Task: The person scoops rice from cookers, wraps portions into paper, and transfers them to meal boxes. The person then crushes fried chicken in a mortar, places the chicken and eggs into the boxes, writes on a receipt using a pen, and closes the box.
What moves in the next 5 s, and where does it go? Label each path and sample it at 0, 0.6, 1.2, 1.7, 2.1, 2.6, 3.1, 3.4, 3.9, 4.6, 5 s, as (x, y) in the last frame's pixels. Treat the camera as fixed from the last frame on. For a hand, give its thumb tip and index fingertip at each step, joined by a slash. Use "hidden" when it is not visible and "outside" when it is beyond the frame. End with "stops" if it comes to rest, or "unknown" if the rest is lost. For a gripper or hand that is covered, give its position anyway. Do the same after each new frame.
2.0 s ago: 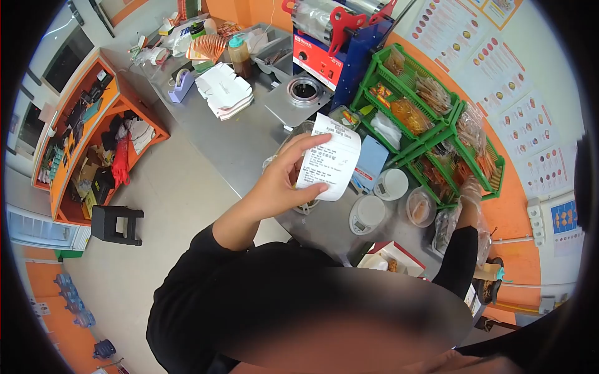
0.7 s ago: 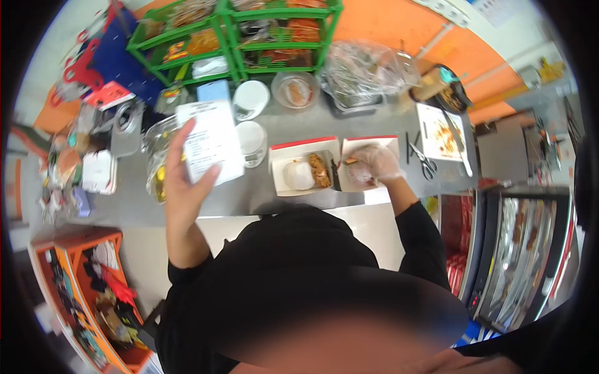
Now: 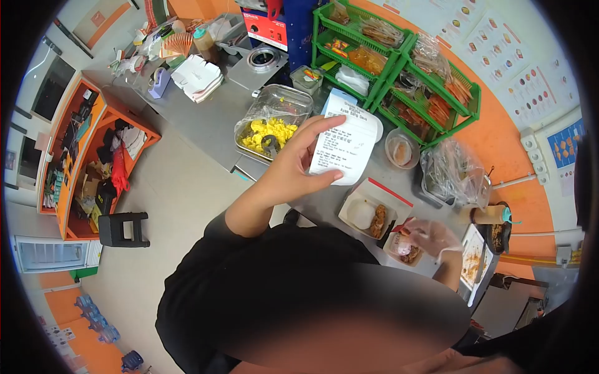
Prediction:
white paper receipt: (345, 141) (291, 110) (279, 108) (305, 116) (310, 122) (276, 119) (277, 135) (283, 166) (294, 204) (315, 203) (226, 160)
orange sauce sachet: hidden hidden hidden (426, 130) (366, 212) (364, 206) (362, 202) (364, 204) (351, 206) (351, 210) (354, 210)
left hand: (338, 177)/(345, 119) (291, 139)/(287, 93) (281, 134)/(273, 92) (301, 147)/(304, 99) (303, 152)/(313, 105) (272, 153)/(279, 101) (277, 173)/(275, 114) (288, 206)/(278, 142) (302, 240)/(288, 182) (318, 236)/(308, 180) (235, 171)/(221, 148)
right hand: (415, 233)/(411, 225) (444, 118)/(443, 114) (438, 106)/(437, 104) (432, 135)/(432, 129) (371, 204)/(366, 201) (363, 203)/(362, 195) (358, 210)/(362, 197) (365, 203)/(369, 195) (353, 208)/(355, 192) (364, 219)/(366, 208) (304, 181)/(307, 169)

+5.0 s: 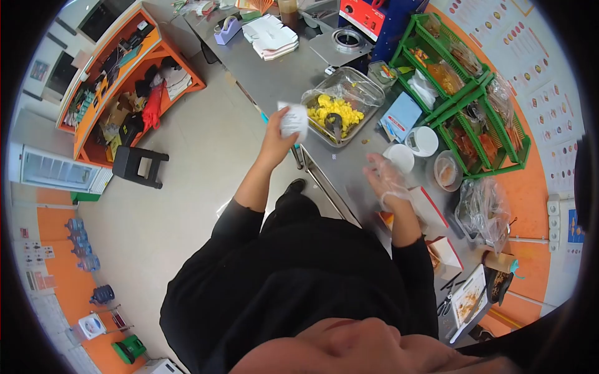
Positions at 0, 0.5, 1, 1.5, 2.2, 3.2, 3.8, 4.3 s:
white paper receipt: (294, 122) (279, 98) (298, 100) (297, 100) (300, 100) (308, 49) (378, 82) (381, 84)
metal serving spoon: (334, 122) (339, 107) (329, 100) (321, 112) (318, 111) (422, 256) stops
scoop of scrambled egg: hidden hidden hidden hidden (312, 117) (421, 252) (415, 252) (414, 251)
left hand: (299, 135)/(293, 108) (284, 111)/(280, 89) (296, 125)/(297, 99) (296, 125)/(297, 99) (299, 127)/(299, 102) (296, 57)/(303, 47) (363, 85)/(373, 71) (365, 87)/(376, 74)
right hand: (366, 168)/(370, 157) (336, 119)/(339, 120) (331, 115)/(331, 112) (321, 122)/(322, 122) (324, 113)/(324, 118) (421, 267)/(417, 268) (409, 268)/(411, 266) (404, 267)/(410, 267)

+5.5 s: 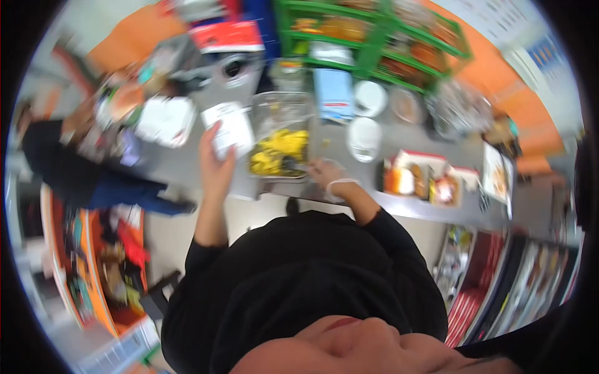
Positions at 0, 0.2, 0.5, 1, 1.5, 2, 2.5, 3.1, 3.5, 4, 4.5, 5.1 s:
white paper receipt: (228, 129) (273, 138) (373, 164) (468, 224) (470, 204) stops
black pen: (474, 180) (474, 180) (474, 180) (480, 185) (480, 208) (473, 204) (474, 205) (477, 208) stops
left hand: (232, 148)/(221, 124) (273, 156)/(264, 128) (370, 182)/(371, 155) (463, 230)/(470, 216) (466, 214)/(469, 197) stops
right hand: (313, 170)/(315, 168) (388, 186)/(384, 182) (480, 185)/(480, 187) (477, 192)/(476, 193) (473, 204)/(473, 204) (467, 201)/(467, 201) (468, 201)/(467, 201) (469, 204)/(469, 204) stops

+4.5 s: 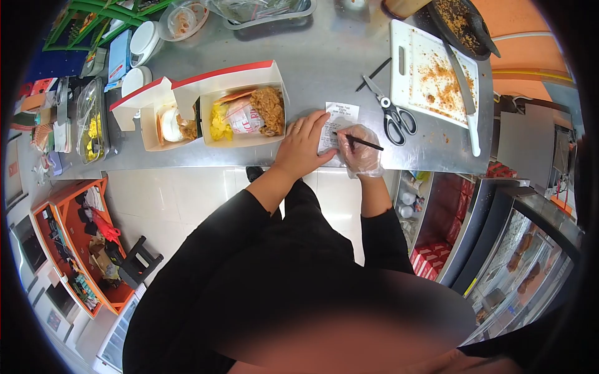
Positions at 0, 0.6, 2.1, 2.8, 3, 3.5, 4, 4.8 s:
white paper receipt: (339, 131) (338, 129) (336, 129) (337, 128) (338, 129) (341, 135) (329, 142) hidden
black pen: (360, 141) (358, 143) (361, 149) (357, 149) (359, 147) (366, 120) (343, 70) hidden
left hand: (333, 151)/(327, 115) (332, 151)/(327, 115) (330, 151)/(327, 114) (329, 153)/(326, 114) (332, 154)/(327, 115) (336, 156)/(327, 115) (327, 143)/(324, 119) (121, 121)/(158, 58)
right hand: (343, 135)/(344, 136) (340, 136)/(341, 136) (341, 144)/(343, 144) (335, 146)/(339, 147) (339, 145)/(343, 145) (352, 123)/(355, 121) (359, 77)/(362, 83) (126, 63)/outside

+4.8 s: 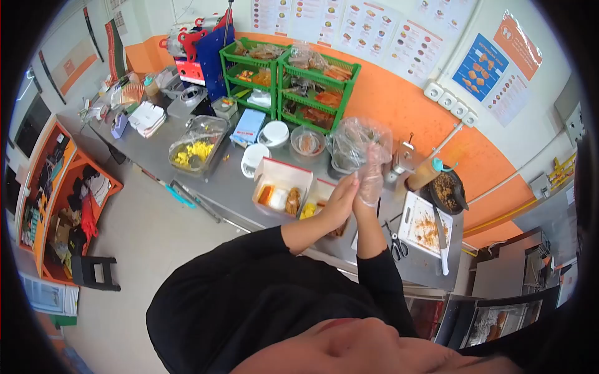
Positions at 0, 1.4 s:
left hand: (354, 180)/(363, 172) (250, 197)/(263, 186)
right hand: (358, 166)/(372, 145) (307, 191)/(307, 193)

